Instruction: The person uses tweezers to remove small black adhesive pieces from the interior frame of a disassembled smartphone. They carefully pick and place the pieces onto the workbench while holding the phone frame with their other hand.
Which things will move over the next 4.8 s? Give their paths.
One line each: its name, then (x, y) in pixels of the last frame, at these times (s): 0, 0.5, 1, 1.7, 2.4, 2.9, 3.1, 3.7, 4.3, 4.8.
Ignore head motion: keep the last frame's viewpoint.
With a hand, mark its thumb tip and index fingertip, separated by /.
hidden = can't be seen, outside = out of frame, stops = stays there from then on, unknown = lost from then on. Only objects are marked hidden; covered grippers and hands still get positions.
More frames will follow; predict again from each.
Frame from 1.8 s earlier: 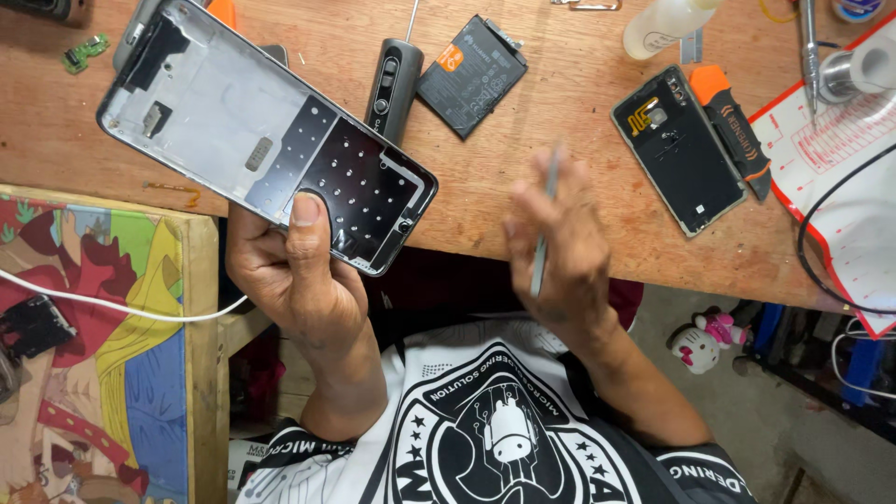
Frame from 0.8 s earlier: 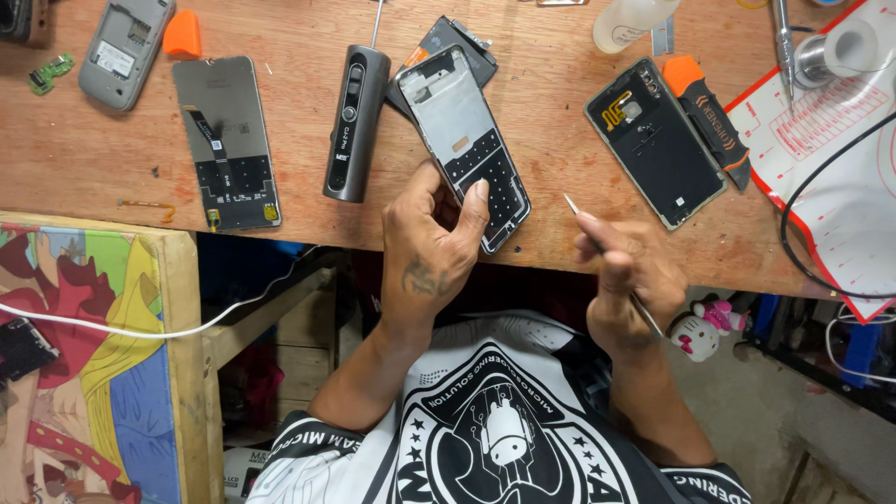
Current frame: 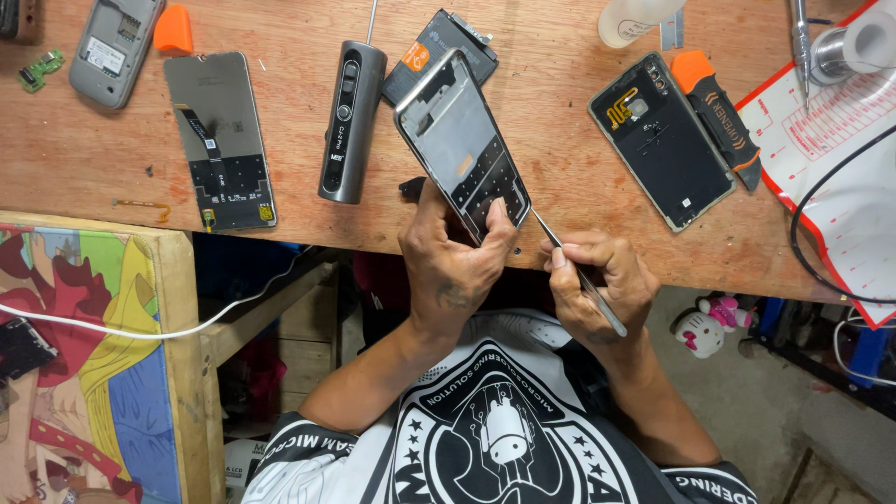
silver and black smartphone frame: (463, 146) (457, 148) (457, 136) (472, 127) (487, 143) stops
metal tweezers: (578, 273) (570, 277) (560, 265) (560, 259) (559, 273) (558, 264) (564, 292) (567, 279) (562, 253) (562, 244)
left hand: (501, 201)/(481, 189) (501, 200)/(490, 205) (498, 188)/(483, 179) (498, 170)/(486, 149) (501, 170)/(479, 135) (505, 178)/(479, 154) stops
right hand: (557, 248)/(572, 250) (551, 246)/(566, 257) (541, 242)/(557, 251) (538, 242)/(552, 248) (548, 261)/(552, 258) (548, 252)/(554, 252) (552, 275)/(559, 276) (556, 259)/(563, 261) (554, 235)/(558, 235) (555, 230)/(558, 229)

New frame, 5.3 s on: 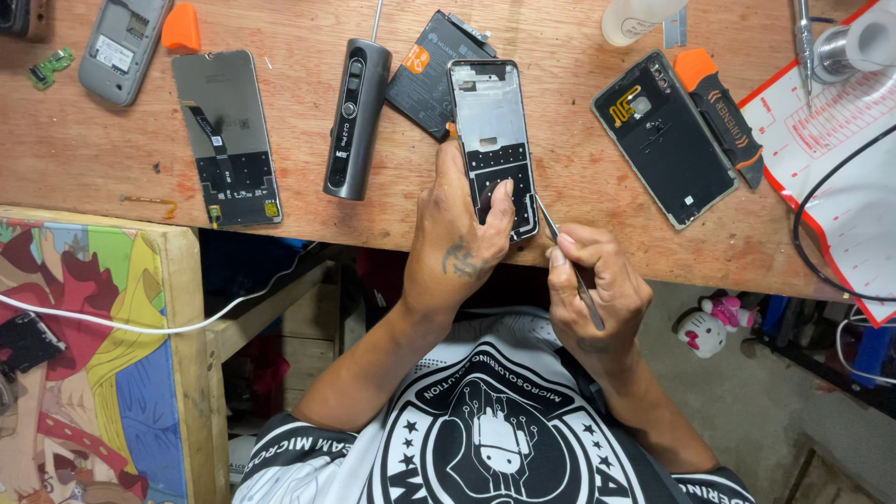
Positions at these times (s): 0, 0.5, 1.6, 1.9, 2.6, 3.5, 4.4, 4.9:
silver and black smartphone frame: (493, 148) (495, 149) (500, 152) (499, 156) (497, 154) (500, 155) (497, 151) (512, 228)
metal tweezers: (570, 262) (569, 246) (568, 224) (564, 195) (565, 200) (562, 181) (556, 135) (588, 226)
left hand: (507, 182)/(481, 153) (508, 185)/(482, 156) (511, 189)/(489, 159) (513, 186)/(491, 155) (512, 188)/(488, 157) (511, 190)/(490, 155) (510, 188)/(485, 139) (517, 260)/(506, 234)
right hand: (558, 244)/(564, 243) (558, 229)/(561, 227) (559, 207)/(565, 201) (555, 183)/(561, 176) (557, 187)/(560, 180) (552, 164)/(554, 159) (548, 124)/(551, 123) (578, 208)/(584, 204)

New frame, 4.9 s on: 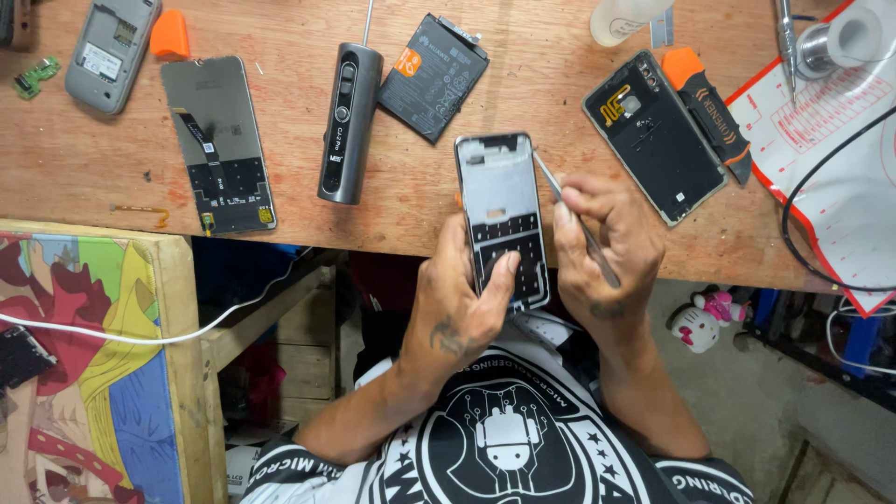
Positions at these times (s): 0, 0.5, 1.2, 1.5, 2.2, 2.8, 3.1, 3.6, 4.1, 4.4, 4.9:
silver and black smartphone frame: (503, 224) (497, 242) (494, 240) (492, 240) (481, 266) (374, 287) (418, 281) (475, 240) (481, 246) (486, 261) (488, 259)
metal tweezers: (577, 220) (556, 229) (576, 209) (595, 198) (586, 292) (513, 322) (599, 247) (598, 238) (572, 235) (562, 234) (559, 239)
left hand: (509, 255)/(497, 231) (506, 268)/(495, 246) (500, 264)/(500, 224) (499, 262)/(499, 225) (448, 276)/(477, 276) (352, 296)/(378, 297) (400, 286)/(427, 291) (484, 254)/(487, 226) (487, 255)/(493, 242) (491, 271)/(500, 255) (494, 270)/(499, 247)
right hand: (566, 203)/(571, 199) (547, 214)/(552, 215) (561, 202)/(560, 193) (583, 192)/(584, 186) (549, 283)/(554, 268) (500, 324)/(497, 313) (574, 253)/(569, 233) (585, 247)/(580, 200) (566, 251)/(551, 211) (552, 226)/(554, 214) (555, 228)/(556, 223)

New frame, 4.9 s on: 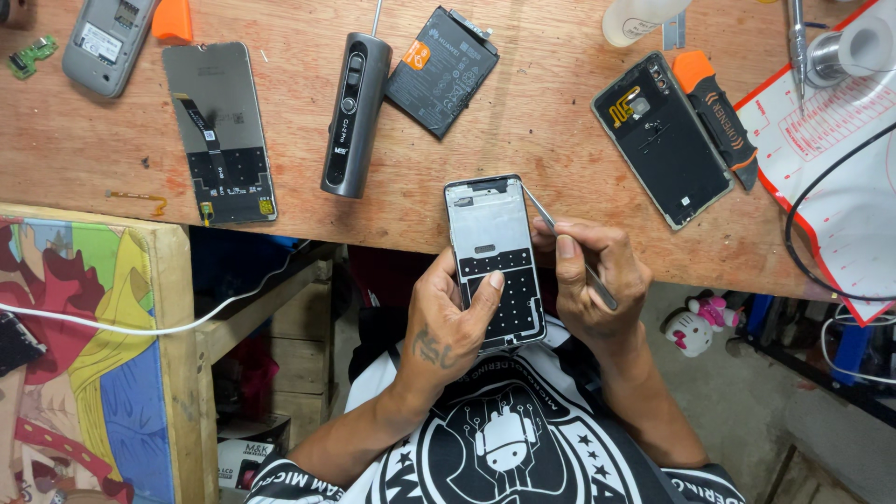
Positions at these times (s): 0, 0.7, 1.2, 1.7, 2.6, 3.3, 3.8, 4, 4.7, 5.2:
metal tweezers: (568, 245) (569, 245) (564, 241) (568, 238) (596, 228) (583, 229) (582, 231) (581, 232) (592, 195) (587, 205)
right hand: (565, 234)/(566, 228) (565, 232)/(565, 227) (558, 229)/(561, 224) (560, 224)/(563, 220) (600, 210)/(592, 213) (582, 215)/(578, 216) (582, 214)/(579, 215) (575, 214)/(575, 214) (582, 180)/(577, 184) (577, 193)/(574, 195)

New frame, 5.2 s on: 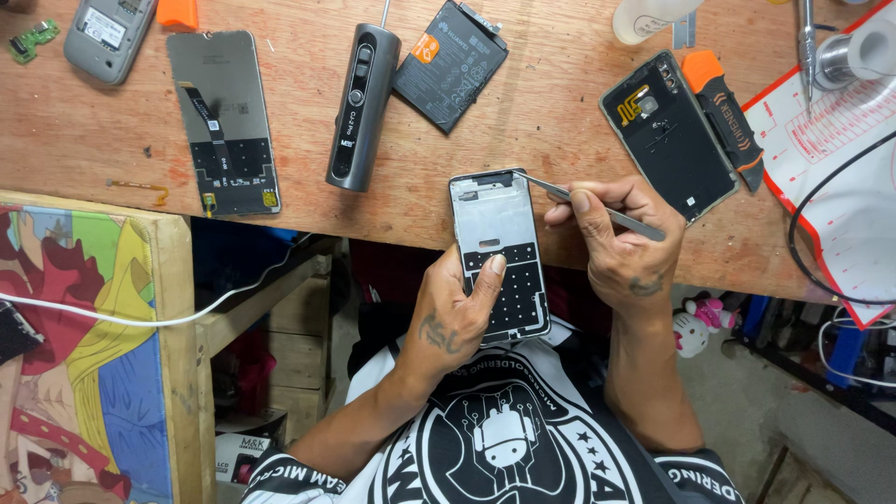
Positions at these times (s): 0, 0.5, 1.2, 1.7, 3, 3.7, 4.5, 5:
silver and black smartphone frame: (498, 255) (500, 259) (499, 259) (503, 260) (460, 232) (450, 227) stops
metal tweezers: (591, 204) (569, 197) (608, 197) (597, 214) (597, 261) (571, 290) (570, 287) (562, 270)
left hand: (502, 257)/(512, 255) (501, 259)/(514, 254) (501, 258)/(512, 265) (481, 258)/(485, 272) (511, 267)/(480, 187) (498, 260)/(470, 187) (498, 256)/(473, 179) (497, 254)/(476, 178)
right hand: (581, 193)/(578, 195) (561, 190)/(561, 188) (596, 189)/(597, 180) (577, 204)/(579, 197) (587, 255)/(599, 245) (560, 271)/(580, 277) (560, 271)/(577, 276) (548, 259)/(566, 269)

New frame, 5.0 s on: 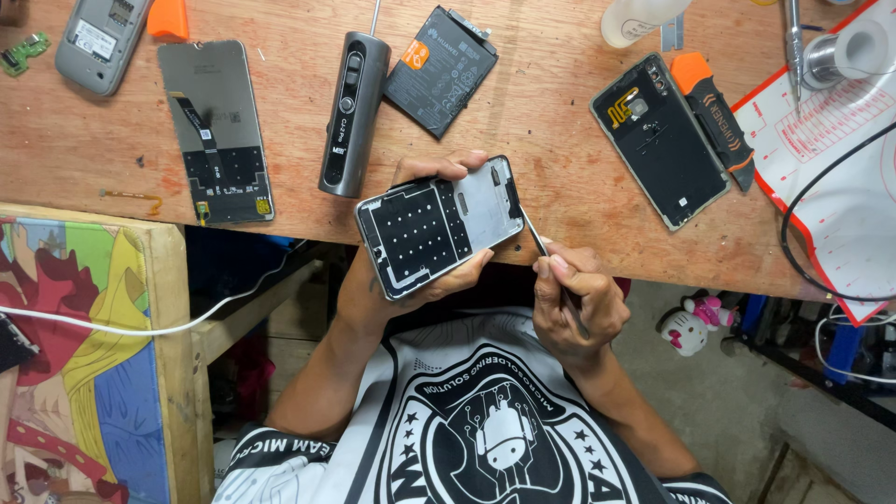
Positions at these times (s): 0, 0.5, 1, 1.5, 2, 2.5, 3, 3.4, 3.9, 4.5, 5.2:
metal tweezers: (554, 269) (559, 277) (563, 284) (564, 283) (558, 277) (565, 275) (555, 223) (565, 268) (572, 282) stops
right hand: (541, 258)/(558, 268) (539, 263)/(557, 260) (549, 264)/(567, 275) (552, 264)/(568, 276) (544, 255)/(560, 268) (546, 252)/(567, 264) (537, 203)/(550, 209) (550, 250)/(568, 259) (561, 263)/(572, 269) (556, 255)/(568, 264) (561, 255)/(571, 266)

